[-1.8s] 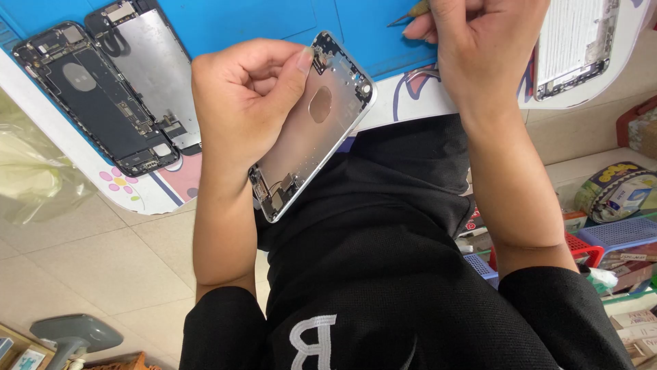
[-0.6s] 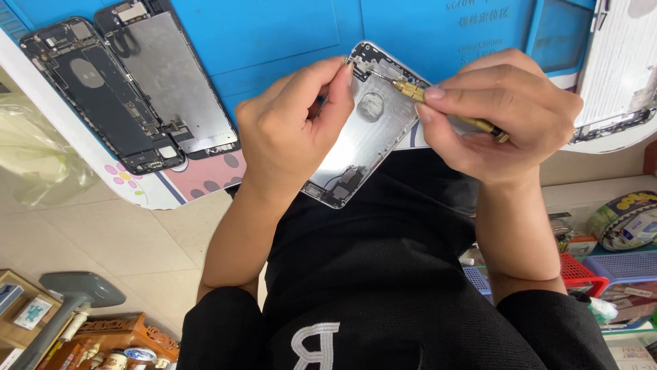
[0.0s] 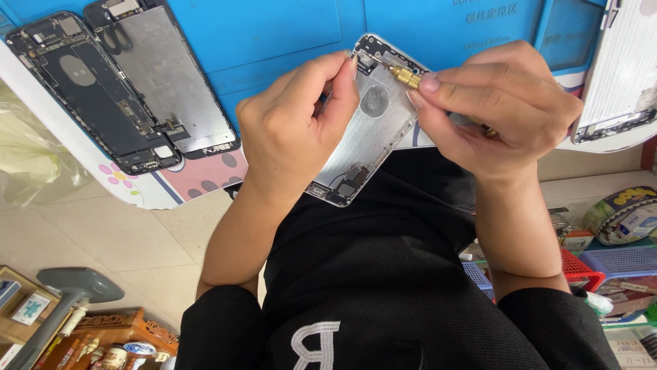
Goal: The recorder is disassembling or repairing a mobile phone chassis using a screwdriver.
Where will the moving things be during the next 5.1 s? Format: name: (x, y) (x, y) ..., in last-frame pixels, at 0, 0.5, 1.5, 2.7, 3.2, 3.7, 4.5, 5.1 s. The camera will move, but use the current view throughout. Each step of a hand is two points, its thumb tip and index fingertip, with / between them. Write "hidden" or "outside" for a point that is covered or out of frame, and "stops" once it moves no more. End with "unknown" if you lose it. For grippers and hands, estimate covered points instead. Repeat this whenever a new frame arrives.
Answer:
silver phone back housing: (365, 121) (366, 120) (363, 120) (357, 121) (352, 115) (356, 111) (356, 105) (356, 105)
gold precision screwdriver: (435, 95) (433, 93) (429, 87) (487, 82) (473, 88) (473, 95) (471, 102) (599, 111)
left hand: (351, 61)/(342, 59) (351, 61)/(342, 58) (345, 60)/(337, 59) (338, 75)/(327, 79) (338, 60)/(332, 37) (341, 63)/(343, 55) (388, 91)/(384, 88) (353, 236)/(329, 227)
right hand: (417, 83)/(430, 82) (417, 84)/(426, 78) (408, 99)/(425, 77) (487, 71)/(507, 71) (467, 79)/(487, 80) (466, 81)/(484, 84) (469, 94)/(483, 98) (635, 107)/(608, 99)

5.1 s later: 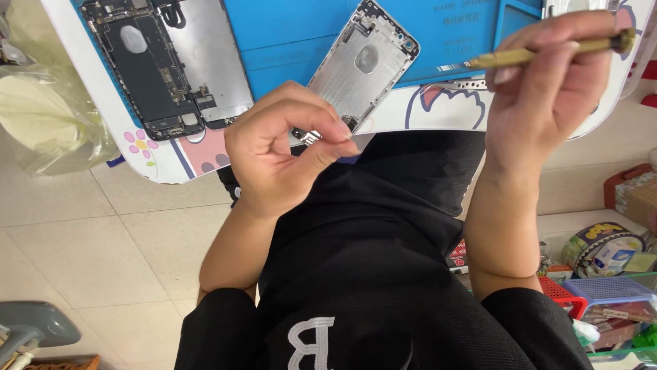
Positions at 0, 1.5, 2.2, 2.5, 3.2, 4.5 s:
gold precision screwdriver: (539, 54) (450, 205) (440, 199) (447, 189) (458, 72) (419, 38)
left hand: (357, 142)/(338, 133) (352, 231)/(346, 217) (347, 228)/(343, 202) (324, 221)/(349, 153) (356, 33)/(349, 9) (358, 7)/outside
right hand: (561, 43)/(544, 48) (481, 224)/(443, 189) (474, 214)/(432, 185) (484, 201)/(443, 173) (457, 70)/(454, 56) (425, 45)/(417, 23)

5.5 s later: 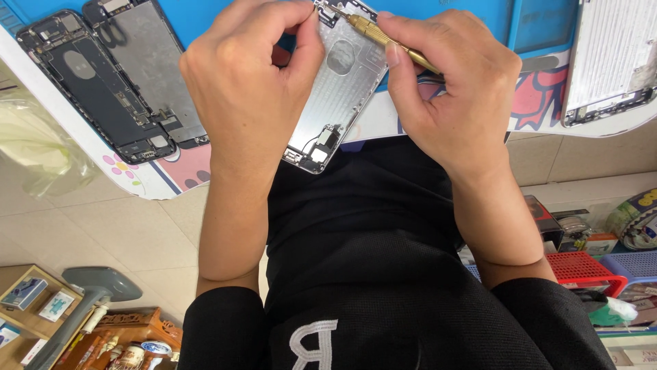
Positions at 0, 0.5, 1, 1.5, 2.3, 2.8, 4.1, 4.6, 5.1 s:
silver phone back housing: (330, 82) (331, 84) (333, 83) (338, 90) (338, 91) (339, 92) (340, 90) (341, 90) (343, 86)
left hand: (312, 9)/(305, 8) (315, 13)/(305, 11) (312, 16)/(307, 17) (319, 21)/(312, 22) (315, 19)/(307, 24) stops
right hand: (406, 54)/(391, 32) (386, 61)/(406, 46) (388, 57)/(404, 47) (374, 46)/(414, 12) (377, 43)/(397, 39) (380, 44)/(395, 36) (380, 46)/(386, 44) (377, 53)/(389, 33) (380, 42)/(380, 39)

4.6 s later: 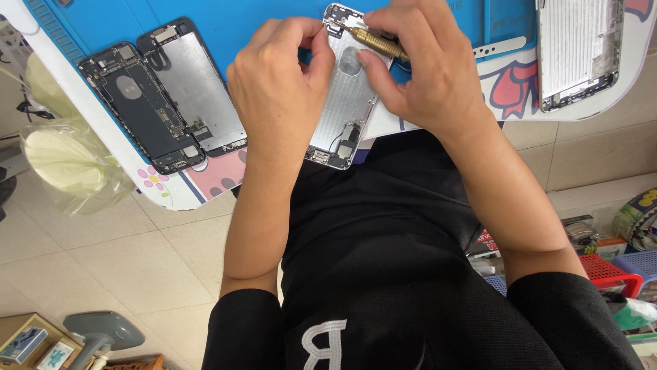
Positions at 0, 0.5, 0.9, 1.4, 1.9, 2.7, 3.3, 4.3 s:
silver phone back housing: (344, 87) (346, 83) (348, 83) (350, 82) (353, 85) (323, 70) (297, 50) (309, 48)
gold precision screwdriver: (387, 46) (389, 43) (391, 38) (398, 35) (441, 19) (464, 13) outside outside
left hand: (324, 29)/(315, 36) (323, 27)/(316, 35) (324, 29)/(316, 34) (324, 25)/(318, 31) (329, 56)/(306, 32) (337, 124)/(309, 62) (309, 108)/(316, 71) (400, 24)/outside
right hand: (371, 49)/(380, 28) (373, 42)/(373, 35) (369, 39)/(371, 18) (378, 38)/(374, 20) outside (410, 36)/outside outside outside

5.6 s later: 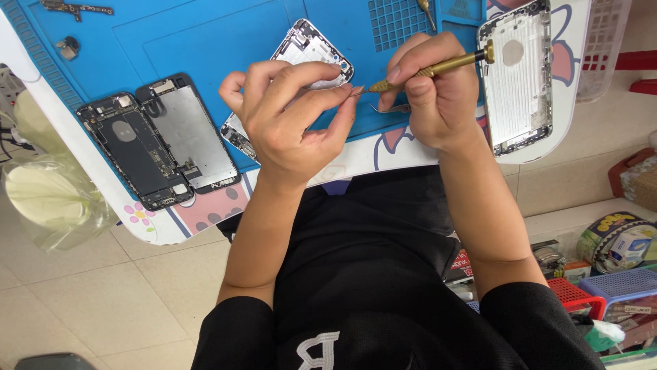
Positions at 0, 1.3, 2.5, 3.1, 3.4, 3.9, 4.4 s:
gold precision screwdriver: (429, 72) (424, 65) (429, 62) (428, 60) (430, 62) (436, 57) (420, 69)
left hand: (353, 92)/(349, 99) (357, 85)/(347, 87) (357, 86)/(347, 91) (355, 85)/(345, 89) (357, 85)/(347, 89) (365, 100)/(334, 85) (306, 137)/(265, 56)
right hand: (414, 85)/(403, 69) (408, 81)/(400, 63) (416, 76)/(403, 59) (416, 73)/(400, 60) (414, 76)/(405, 60) (430, 67)/(414, 53) (404, 65)/(400, 52)

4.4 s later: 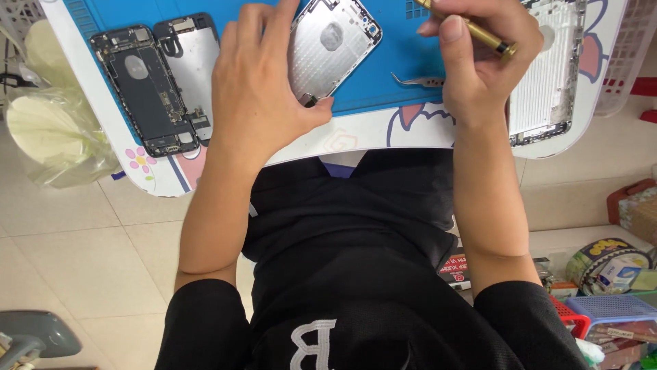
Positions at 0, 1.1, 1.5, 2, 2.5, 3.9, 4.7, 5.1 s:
silver phone back housing: (322, 51) (353, 155) (372, 209) (366, 220) (381, 199) (354, 222) (359, 238) (365, 245)
gold precision screwdriver: (464, 25) (493, 212) (449, 235) (470, 234) (462, 225) (410, 260) (407, 266) (407, 271)
left hand: (325, 97)/outside (345, 225)/(348, 106) (348, 185)/(380, 155) (353, 186)/(385, 182) (341, 183)/(372, 166) (300, 219)/(346, 207) (311, 250)/(354, 226) (323, 249)/(354, 227)
right hand: (448, 17)/(445, 4) (519, 212)/(513, 195) (455, 244)/(466, 220) (486, 263)/(499, 227) (470, 230)/(467, 212) (375, 279)/(389, 249) (369, 271)/(384, 257) (366, 284)/(381, 261)

